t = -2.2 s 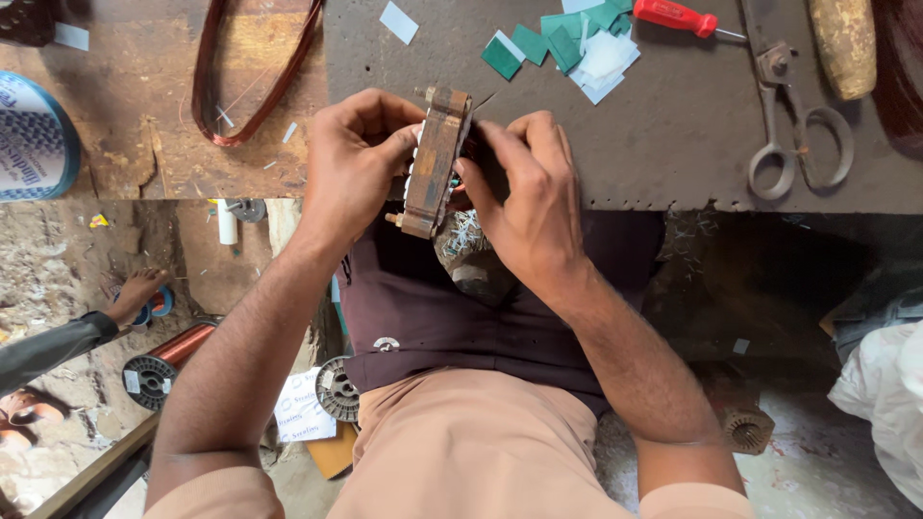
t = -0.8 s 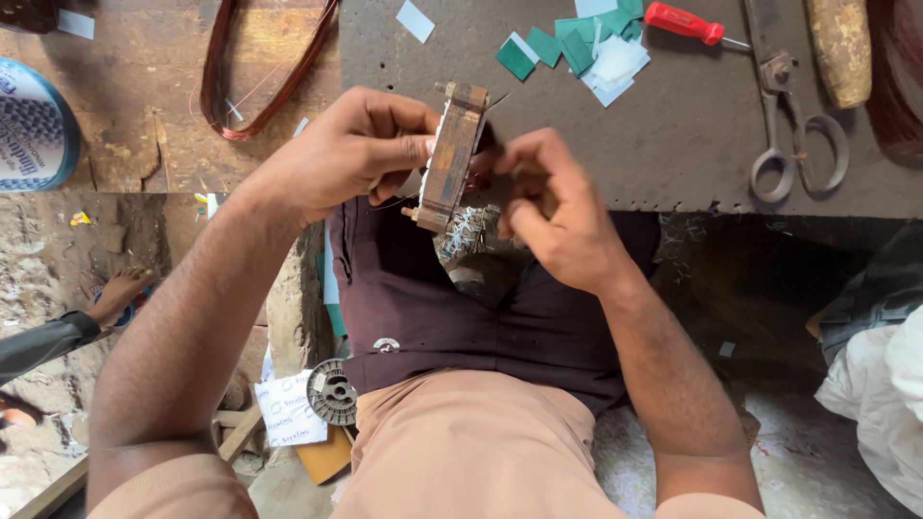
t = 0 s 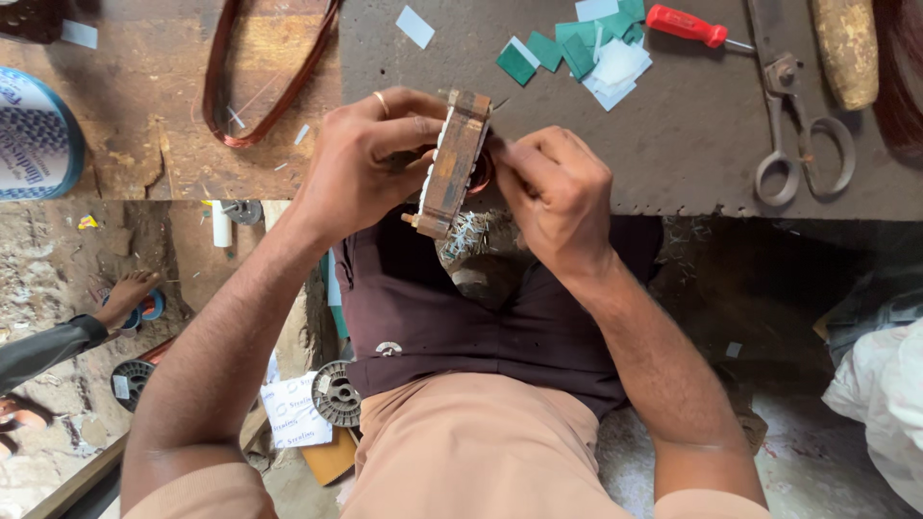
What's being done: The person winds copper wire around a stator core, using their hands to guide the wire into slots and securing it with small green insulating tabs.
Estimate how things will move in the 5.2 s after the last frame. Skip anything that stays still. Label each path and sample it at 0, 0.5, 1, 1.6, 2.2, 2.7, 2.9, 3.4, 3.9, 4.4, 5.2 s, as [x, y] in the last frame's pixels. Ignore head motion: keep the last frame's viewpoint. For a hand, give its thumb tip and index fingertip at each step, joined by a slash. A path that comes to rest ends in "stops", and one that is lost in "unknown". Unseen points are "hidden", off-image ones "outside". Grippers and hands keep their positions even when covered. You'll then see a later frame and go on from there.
small white insulating tab: hidden hidden hidden hidden hidden [583, 158] [583, 157] [539, 290] [517, 342] [498, 162] [495, 157]
left hand: [440, 154]/[456, 129] [431, 156]/[447, 140] [432, 137]/[438, 127] [449, 140]/[467, 101] [457, 146]/[468, 82] [373, 182]/[361, 164] [395, 275]/[399, 273] [521, 292]/[529, 268] [477, 315]/[482, 313] [450, 136]/[460, 77] [436, 143]/[474, 89]
right hand: [499, 157]/[494, 144] [485, 154]/[495, 139] [471, 169]/[481, 143] [470, 172]/[495, 154] [574, 141]/[589, 116] [530, 214]/[595, 126] [542, 223]/[584, 171] [542, 303]/[551, 282] [533, 322]/[539, 316] [497, 176]/[504, 162] [495, 160]/[500, 154]

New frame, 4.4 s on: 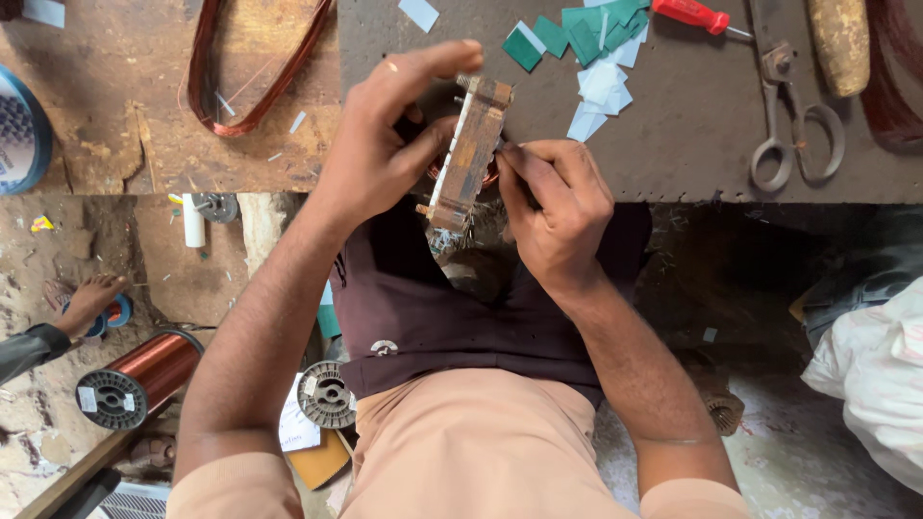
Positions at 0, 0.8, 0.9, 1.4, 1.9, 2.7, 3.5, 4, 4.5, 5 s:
metal stator core: [469, 153] [467, 147] [469, 146] [462, 150] [457, 149] [472, 150] [493, 129] [439, 160] [446, 163] [497, 131]
left hand: [453, 118]/[465, 55] [437, 126]/[478, 68] [436, 127]/[477, 68] [464, 127]/[478, 73] [428, 136]/[473, 74] [485, 102]/[473, 97] [509, 86]/[492, 82] [443, 99]/[444, 103] [442, 188]/[424, 133] [481, 113]/[491, 102]
right hand: [500, 158]/[509, 143] [497, 143]/[504, 136] [497, 141]/[503, 134] [493, 148]/[522, 132] [483, 131]/[519, 120] [422, 239]/[433, 195] [418, 204]/[425, 184] [509, 209]/[516, 180] [447, 234]/[456, 214] [482, 195]/[458, 183]

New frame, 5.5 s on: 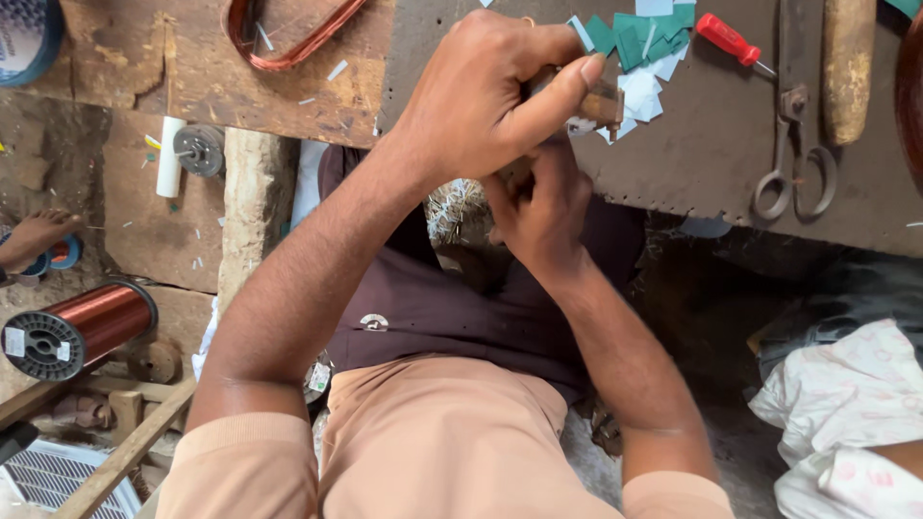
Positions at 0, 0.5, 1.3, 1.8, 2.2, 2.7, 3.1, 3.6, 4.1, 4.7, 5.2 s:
metal stator core: [570, 101] [570, 108] [563, 82] [528, 105] [536, 104] [547, 104] [547, 104] [542, 101] [542, 112] stops
left hand: [574, 75]/[572, 89] [587, 68]/[569, 84] [609, 55]/[592, 30] [509, 190]/[502, 128] [499, 178]/[489, 138] [484, 133]/[491, 21] [498, 155]/[512, 68] [489, 166]/[495, 141] [510, 113]/[510, 109] [516, 93]/[508, 113] [548, 190]/[553, 65]
right hand: [476, 171]/[514, 142] [497, 167]/[505, 151] [519, 171]/[525, 141] [513, 182]/[540, 159] [504, 176]/[537, 167] [635, 143]/[622, 61] [635, 117]/[611, 83] [539, 179]/[549, 160] [596, 114]/[576, 104] [571, 151]/[591, 93] [542, 196]/[559, 153]

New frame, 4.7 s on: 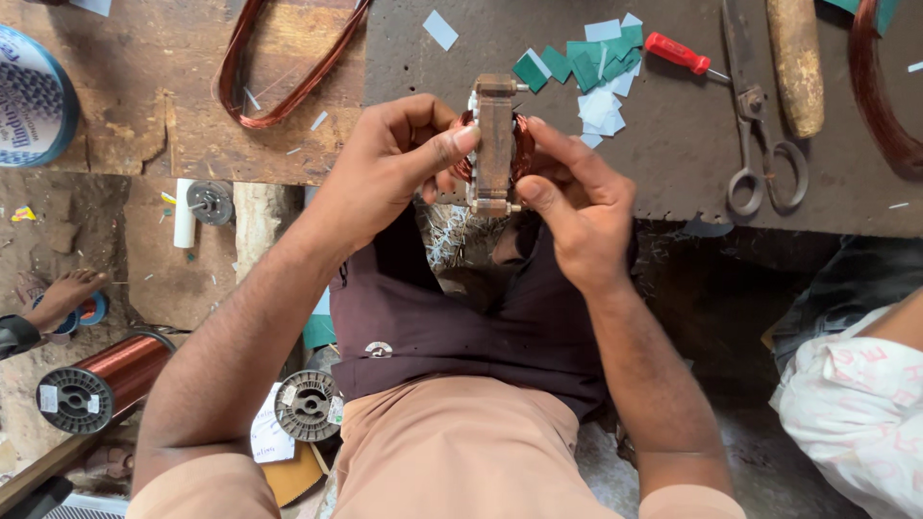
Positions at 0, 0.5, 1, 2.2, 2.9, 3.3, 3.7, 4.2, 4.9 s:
metal stator core: [493, 144] [490, 150] [476, 145] [471, 158] stops
copper wire coil loop: [287, 58] [287, 58] [287, 58] hidden [516, 327] [509, 330] [511, 337] [526, 291] [500, 286]
left hand: [469, 133]/[467, 151] [501, 222]/[490, 110] [501, 174]/[471, 96] outside [457, 342]/[471, 316] [422, 312]/[425, 325] [400, 316]/[402, 328] [435, 253]/[441, 293] [465, 243]/[477, 281]
right hand: [528, 180]/[541, 125] [506, 225]/[515, 184] [673, 171]/[685, 164] [526, 196]/[531, 187] [545, 317]/[536, 304] [564, 349]/[568, 334] [643, 355]/[610, 354] [638, 289]/[615, 300] [490, 322]/[499, 303]

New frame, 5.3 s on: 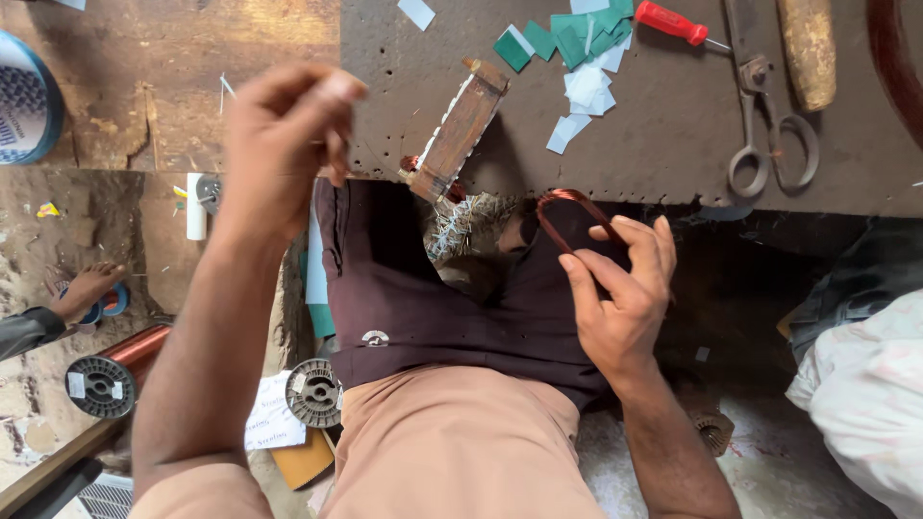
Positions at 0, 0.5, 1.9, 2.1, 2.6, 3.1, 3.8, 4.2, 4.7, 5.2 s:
copper wire coil loop: [581, 238] [505, 148] [492, 168] [492, 168] [496, 172] [506, 175] [486, 155] [486, 155] [486, 155] [492, 162]
small green insulating tab: hidden hidden hidden hidden hidden hidden [503, 254] [500, 292] [495, 140] hidden
left hand: [348, 82]/[357, 83] [433, 124]/[438, 119] [437, 113]/[444, 104] [433, 118]/[453, 108] [431, 117]/[457, 100] [441, 112]/[447, 100] [487, 259]/[490, 221] [489, 306]/[485, 276] [394, 98]/[414, 86] [442, 103]/[444, 91]
right hand: [564, 257]/[574, 249] [474, 177]/[490, 162] [499, 159]/[505, 140] [503, 156]/[508, 136] [502, 161]/[508, 145] [559, 103]/[565, 90] [512, 270]/[525, 241] [498, 301]/[516, 276] [499, 152]/[509, 142] [497, 147]/[501, 132]

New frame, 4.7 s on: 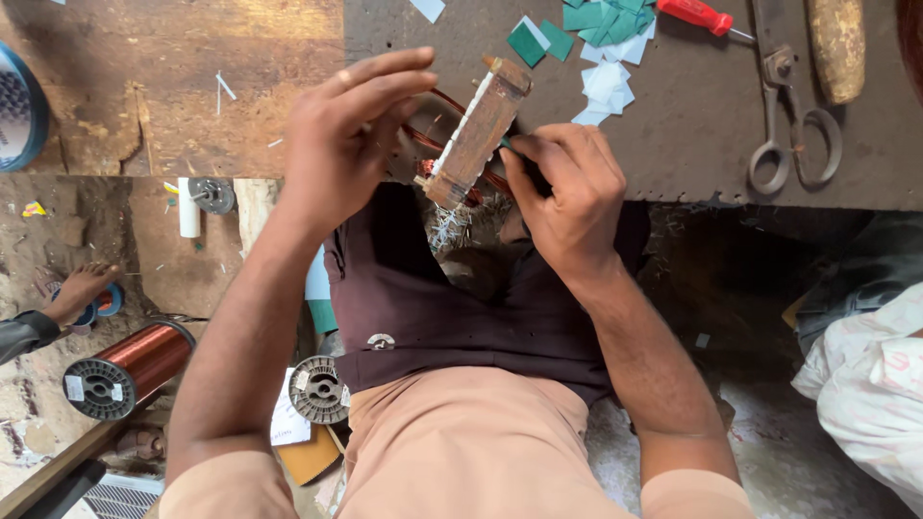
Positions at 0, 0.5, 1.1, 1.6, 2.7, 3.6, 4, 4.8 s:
copper wire coil loop: [498, 164] [506, 167] [517, 173] [505, 160] [505, 160] [516, 157] [518, 158] [535, 177]
small green insulating tab: [526, 43] [526, 43] [534, 48] [559, 127] [496, 175] [493, 170] hidden hidden
left hand: [404, 100]/[425, 88] [452, 105]/[454, 92] [439, 105]/[456, 88] [368, 112]/[371, 99] [384, 133]/[402, 119] [416, 147]/[442, 139] [421, 151]/[446, 136] [435, 109]/[433, 90]
right hand: [510, 155]/[521, 145] [508, 150]/[513, 135] [548, 78]/[553, 46] [571, 137]/[581, 128] [497, 187]/[510, 168] [490, 183]/[504, 165] [497, 193]/[487, 167] [634, 229]/[620, 219]

